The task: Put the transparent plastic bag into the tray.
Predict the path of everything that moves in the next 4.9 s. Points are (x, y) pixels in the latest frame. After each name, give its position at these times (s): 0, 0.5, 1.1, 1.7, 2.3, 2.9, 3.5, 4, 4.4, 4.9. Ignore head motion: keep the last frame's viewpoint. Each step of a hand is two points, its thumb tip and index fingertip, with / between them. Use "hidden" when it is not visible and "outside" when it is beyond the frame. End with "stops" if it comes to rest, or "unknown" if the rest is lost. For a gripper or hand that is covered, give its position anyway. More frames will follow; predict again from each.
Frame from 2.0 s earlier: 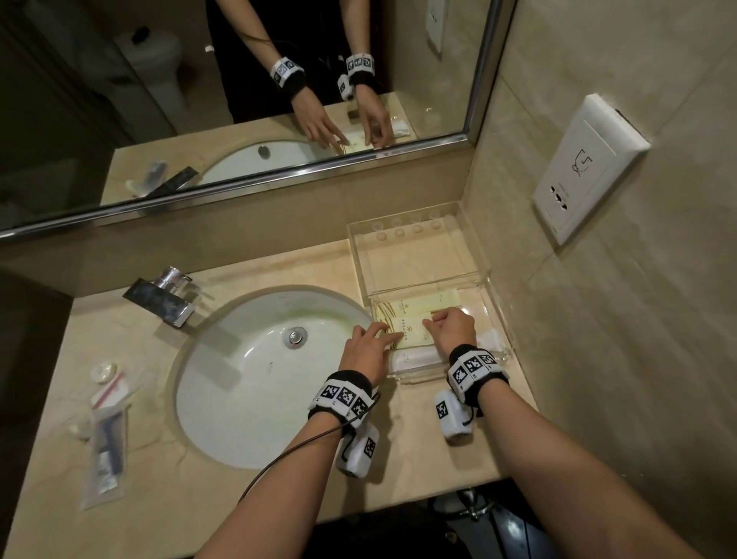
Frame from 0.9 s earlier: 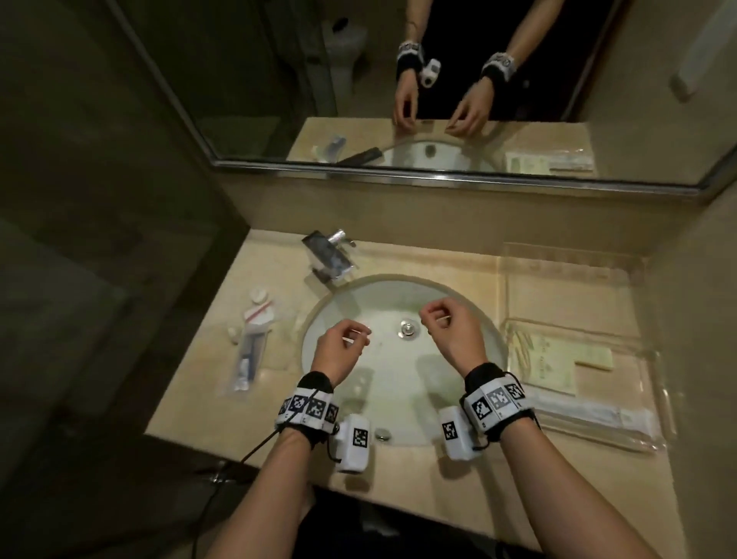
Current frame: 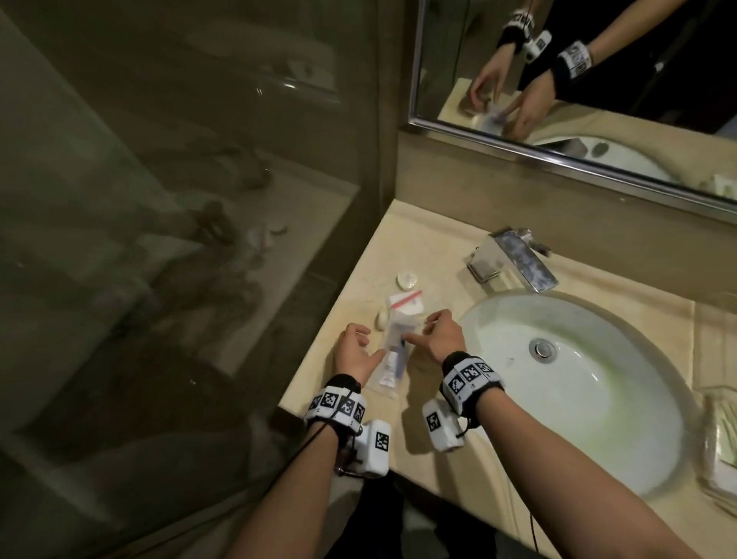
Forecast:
long frosted plastic bag with razor: (395, 355) (402, 350) (448, 335) (473, 353) (589, 381) outside outside outside outside outside
small clear bag with red stripe: (405, 303) (405, 303) (412, 302) (430, 311) (526, 345) (702, 411) outside outside outside outside
left hand: (386, 352)/(370, 336) (383, 324)/(365, 308) (407, 316)/(396, 283) (405, 307)/(413, 304) (526, 360)/(517, 350) (704, 430)/(700, 406) outside outside outside outside
right hand: (403, 335)/(428, 323) (404, 333)/(414, 336) (455, 308)/(470, 314) (483, 330)/(491, 333) (607, 357)/(596, 362) outside outside outside outside outside

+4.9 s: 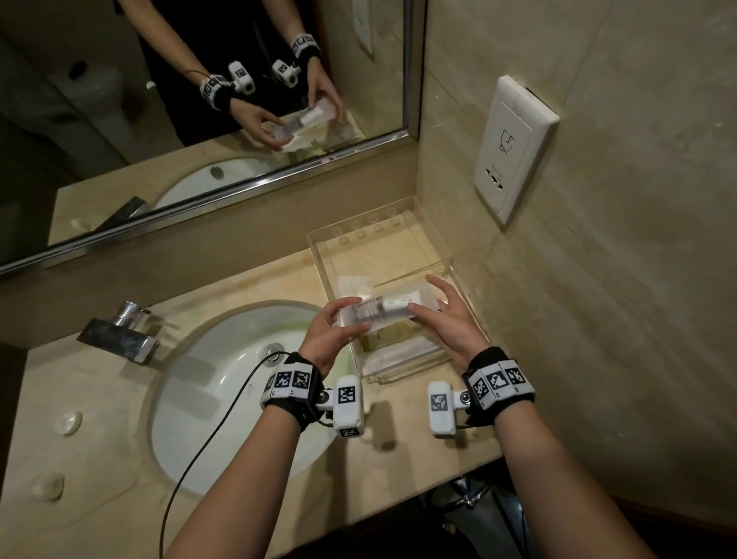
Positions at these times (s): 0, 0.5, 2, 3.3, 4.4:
long frosted plastic bag with razor: (388, 309) (393, 306) (404, 313) hidden (428, 316)
small clear bag with red stripe: (355, 295) (373, 333) (362, 312) (396, 307) (425, 311)
left hand: (370, 330)/(361, 303) (373, 320)/(378, 322) (371, 328)/(373, 327) (384, 316)/(381, 309) (409, 326)/(414, 311)
right hand: (407, 309)/(421, 280) (402, 309)/(412, 274) (384, 324)/(389, 301) (405, 299)/(412, 294) (439, 307)/(455, 294)

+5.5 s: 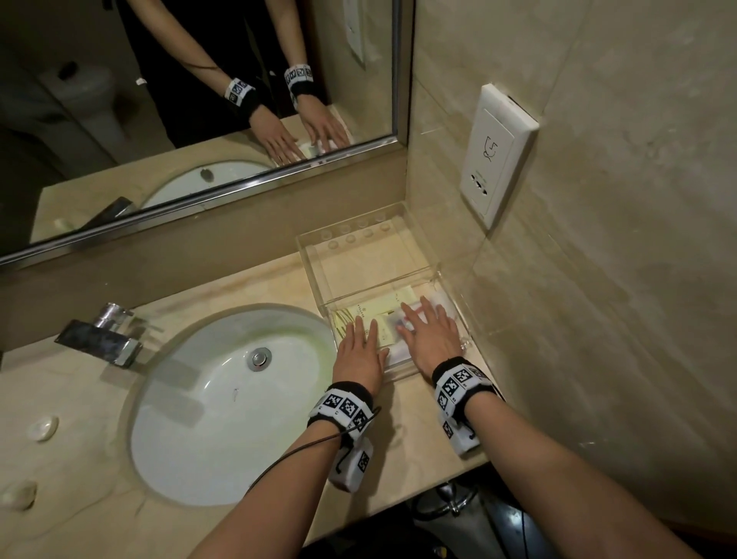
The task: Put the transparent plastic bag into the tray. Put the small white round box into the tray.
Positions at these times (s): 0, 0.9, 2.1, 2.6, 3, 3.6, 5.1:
small white round box: (43, 429) (43, 429) (26, 440) (40, 432) (111, 378) (304, 299) (426, 286)
small white round box: (18, 496) (18, 496) outside outside (78, 406) (265, 312) (365, 299)
left hand: (385, 346)/(371, 318) (270, 359)/(274, 360) (12, 513)/outside (11, 491)/(5, 468) (87, 418)/(82, 393) (277, 326)/(271, 301) (372, 294)/(376, 280)
right hand: (401, 324)/(405, 302) (307, 327)/(314, 323) (43, 449)/(9, 433) (25, 455)/(20, 431) (102, 397)/(93, 371) (294, 314)/(291, 291) (422, 290)/(430, 277)

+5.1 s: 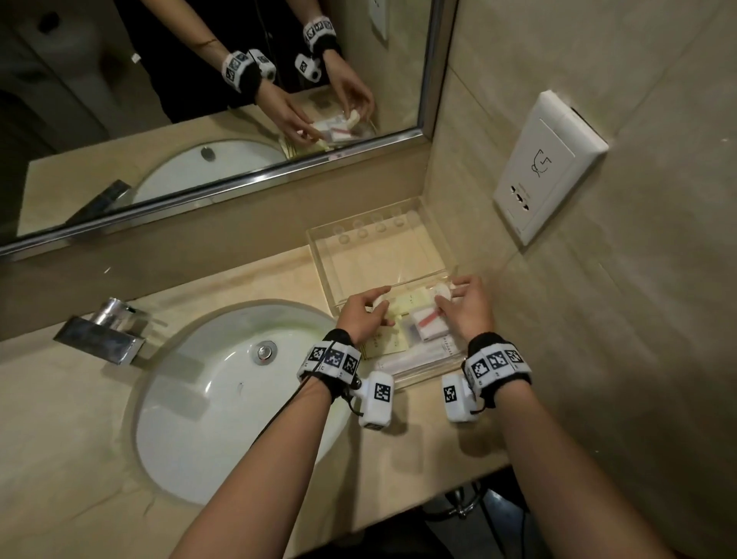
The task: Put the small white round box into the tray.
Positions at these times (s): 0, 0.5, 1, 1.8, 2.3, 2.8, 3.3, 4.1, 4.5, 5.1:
small white round box: (381, 304) (380, 304) (395, 302) (409, 276) (421, 295) stops
left hand: (389, 301)/(393, 285) (403, 295)/(388, 301) (392, 295)/(393, 298) (406, 287)/(402, 286) (402, 303)/(403, 305) (412, 299)/(418, 288) (415, 300)/(420, 290) (353, 328)/(358, 322) (357, 359)/(350, 331) (362, 358)/(359, 330)
right hand: (440, 296)/(449, 283) (449, 292)/(449, 283) (445, 296)/(434, 288) (414, 282)/(419, 277) (431, 291)/(430, 290) (445, 297)/(443, 288) (446, 305)/(448, 288) (422, 314)/(417, 306) (393, 346)/(391, 324) (387, 351)/(378, 322)

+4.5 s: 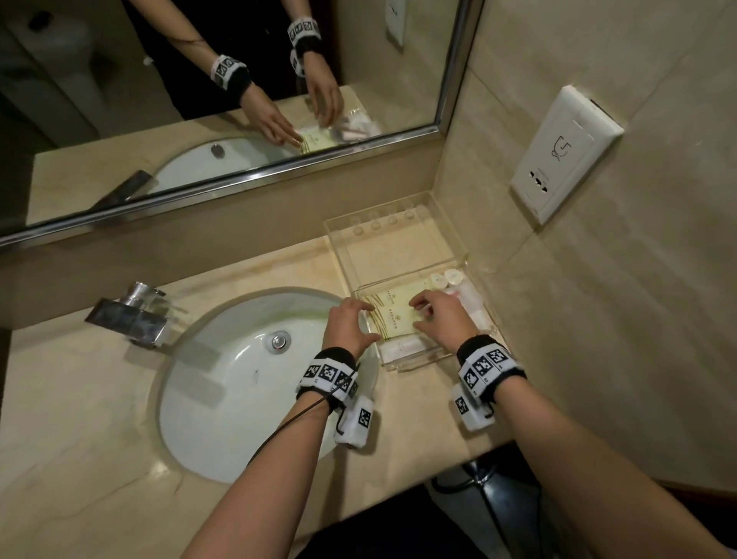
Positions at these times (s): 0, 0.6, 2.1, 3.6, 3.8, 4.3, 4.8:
small clear bag with red stripe: (454, 295) (454, 295) (455, 299) (512, 300) stops
large yellow patterned packet: (393, 315) (399, 313) (411, 308) stops
left hand: (382, 337)/(374, 312) (384, 339)/(381, 313) (394, 335)/(408, 316) (410, 351)/(404, 343) (407, 356)/(400, 345) (420, 342)/(413, 311) (421, 333)/(408, 307)
right hand: (414, 326)/(411, 305) (407, 332)/(397, 305) (422, 306)/(435, 300) (454, 332)/(459, 325) (456, 335)/(461, 325) (435, 315)/(433, 306) (437, 317)/(433, 296)

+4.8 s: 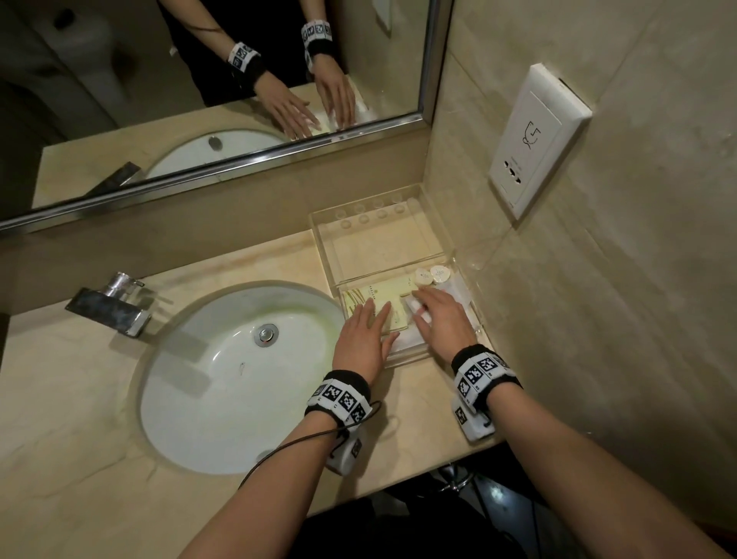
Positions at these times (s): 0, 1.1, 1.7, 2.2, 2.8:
clear plastic tray: (410, 311) (409, 310) (403, 298) (394, 275) (389, 256)
left hand: (396, 331)/(386, 303) (357, 353)/(352, 345) (349, 339)/(349, 331) (344, 310)/(340, 305) (336, 311)/(340, 308)
right hand: (416, 314)/(414, 293) (453, 335)/(454, 332) (444, 320)/(447, 318) (436, 294)/(434, 295) (430, 287)/(432, 289)

